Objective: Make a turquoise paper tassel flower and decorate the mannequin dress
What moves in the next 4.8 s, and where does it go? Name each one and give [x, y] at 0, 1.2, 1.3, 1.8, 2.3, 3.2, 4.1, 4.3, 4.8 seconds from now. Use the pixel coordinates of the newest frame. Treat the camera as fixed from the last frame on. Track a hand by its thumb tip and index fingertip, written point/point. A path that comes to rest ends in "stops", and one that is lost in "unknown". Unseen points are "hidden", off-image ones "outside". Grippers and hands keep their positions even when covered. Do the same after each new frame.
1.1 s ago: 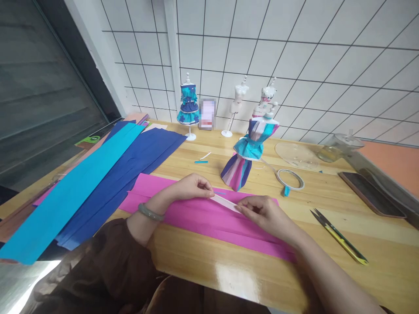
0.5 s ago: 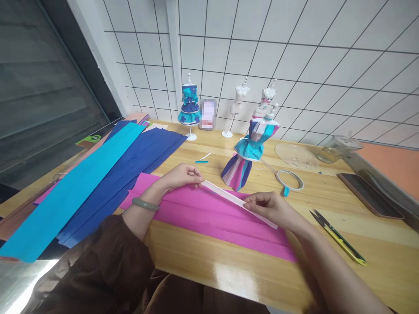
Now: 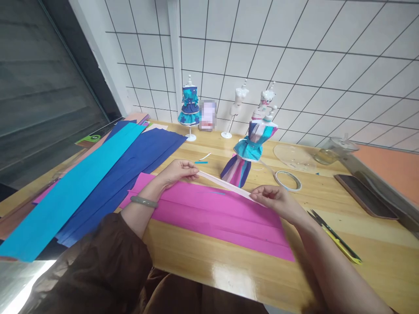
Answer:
long pale pink paper strip: [227, 185] [230, 177] [230, 177] [230, 178] [231, 178] [231, 178] [226, 181] [225, 180] [224, 179]
left hand: [199, 171]/[198, 172] [196, 170]/[198, 167] [196, 170]/[197, 167] [197, 174]/[197, 171] [197, 173]/[198, 169] [193, 167]/[196, 170] [198, 168]/[196, 163] [198, 167]/[195, 162] [195, 164]/[193, 160]
right hand: [252, 196]/[252, 200] [266, 188]/[264, 186] [267, 189]/[265, 186] [267, 188]/[265, 186] [267, 189]/[265, 186] [272, 186]/[265, 188] [253, 192]/[251, 188] [252, 193]/[250, 193] [251, 194]/[252, 197]

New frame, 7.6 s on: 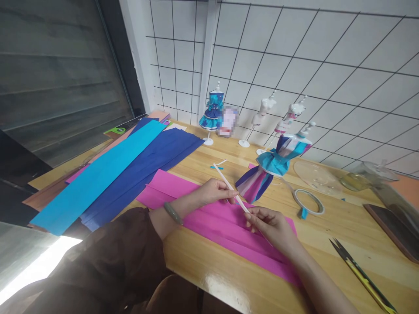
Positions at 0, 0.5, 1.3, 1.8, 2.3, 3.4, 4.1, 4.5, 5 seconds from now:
long pale pink paper strip: [238, 199] [250, 182] [260, 168] [260, 167] [261, 166] [264, 169] [260, 173] [241, 173] [212, 165]
left hand: [239, 193]/[237, 201] [250, 179]/[248, 181] [256, 164]/[255, 166] [260, 164]/[259, 164] [262, 164]/[261, 164] [261, 165]/[262, 164] [250, 166]/[251, 167] [234, 163]/[234, 166] [207, 154]/[204, 157]
right hand: [247, 216]/[243, 219] [277, 196]/[277, 201] [286, 179]/[288, 180] [286, 176]/[288, 177] [283, 174]/[283, 171] [281, 178]/[283, 174] [283, 186]/[283, 187] [263, 196]/[262, 196] [258, 200]/[257, 201]

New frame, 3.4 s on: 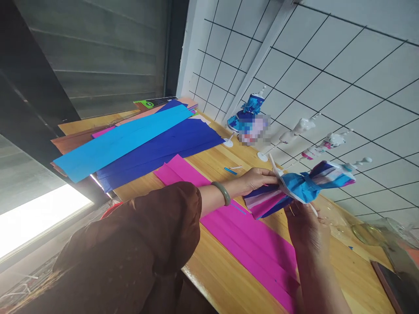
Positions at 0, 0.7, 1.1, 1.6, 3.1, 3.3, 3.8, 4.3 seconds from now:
long pale pink paper strip: [285, 188] [281, 190] [261, 183] [231, 166] [234, 182] [241, 184] [223, 158] [220, 161]
left hand: [283, 183]/[284, 182] [274, 180]/[273, 182] [258, 171]/[255, 174] [230, 154]/[226, 155] [239, 174]/[237, 168] [246, 177]/[242, 171] [221, 154]/[218, 152] [218, 155]/[217, 154]
right hand: [300, 202]/[303, 199] [302, 211]/[300, 212] [276, 214]/[274, 214] [269, 216]/[266, 217] [262, 219]/[260, 228] [252, 221]/[247, 223] [240, 229]/[237, 222] [237, 231]/[240, 237]

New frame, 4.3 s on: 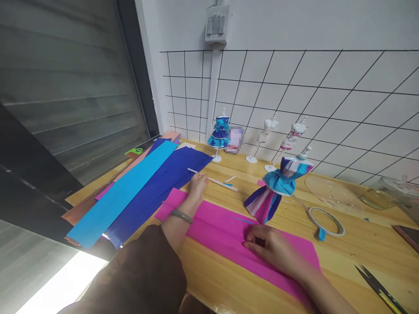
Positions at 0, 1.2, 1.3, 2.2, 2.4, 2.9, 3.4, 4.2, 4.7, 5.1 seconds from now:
mini mannequin in striped dress with turquoise peplum: [279, 183] [279, 183] [279, 183] [257, 145] [253, 144] [253, 144] [255, 147] stops
small turquoise paper piece: [321, 235] [321, 235] [321, 235] [321, 235] [321, 235] [321, 235] [321, 235] [321, 235] [323, 231] [275, 216]
left hand: [209, 175]/[207, 175] [229, 202]/[232, 200] [228, 201]/[232, 199] [228, 200]/[232, 199] [228, 201]/[232, 199] [229, 201]/[232, 199] [228, 201]/[232, 199] [228, 199]/[231, 198] [229, 200]/[232, 199] [243, 206]/[244, 204]
right hand: [246, 243]/[251, 248] [292, 204]/[293, 179] [303, 197]/[304, 171] [270, 121]/[268, 126] [263, 123]/[263, 128] [262, 121]/[263, 119] [279, 158]/[279, 156] [272, 206]/[270, 206] [323, 231]/[325, 227] [281, 217]/[278, 212]

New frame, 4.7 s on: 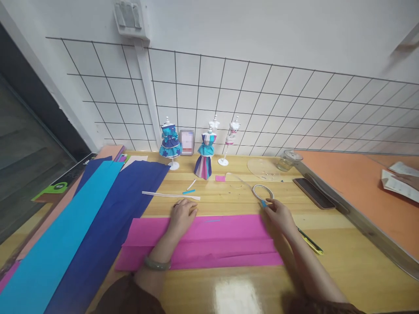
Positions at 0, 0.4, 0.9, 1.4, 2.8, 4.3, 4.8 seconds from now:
small turquoise paper piece: [264, 204] [233, 212] [205, 209] [206, 211] [209, 212] [203, 214] [202, 213]
small turquoise paper piece: [189, 192] [189, 192] [189, 192] [189, 192] [189, 192] [193, 190] [209, 206]
left hand: [195, 209]/[198, 206] [208, 212]/[209, 208] [207, 209]/[200, 210] [208, 209]/[204, 212] [208, 211]/[203, 212] [207, 213]/[206, 214] [199, 213]/[207, 208]
right hand: [264, 205]/[265, 200] [237, 213]/[235, 206] [208, 211]/[210, 202] [208, 213]/[210, 204] [213, 208]/[215, 209] [196, 191]/[197, 193] [210, 213]/[212, 211]

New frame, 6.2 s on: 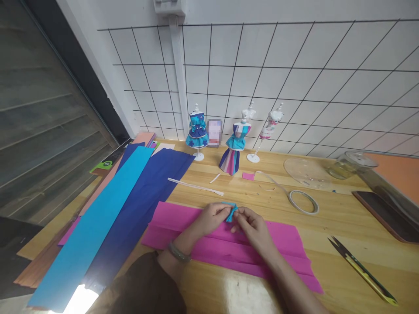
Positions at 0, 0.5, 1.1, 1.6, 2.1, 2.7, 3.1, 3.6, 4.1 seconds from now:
small turquoise paper piece: [228, 215] [230, 212] [230, 218] [227, 212] [227, 226] [225, 213] [224, 203] [227, 209] [229, 210]
small turquoise paper piece: [233, 211] [234, 209] [234, 212] [235, 212] [233, 216] [234, 214] [242, 207] [232, 209] [233, 209]
left hand: [232, 209]/[235, 220] [232, 210]/[230, 212] [235, 212]/[236, 218] [231, 209]/[230, 208] [234, 214]/[229, 224] [232, 213]/[230, 211] [227, 203]/[221, 189] [233, 211]/[231, 198] [230, 205]/[233, 207]
right hand: [234, 213]/[232, 218] [237, 211]/[235, 216] [235, 215]/[235, 220] [237, 212]/[241, 221] [234, 220]/[234, 225] [235, 216]/[237, 222] [245, 208]/[247, 210] [234, 214]/[234, 214] [233, 213]/[235, 217]

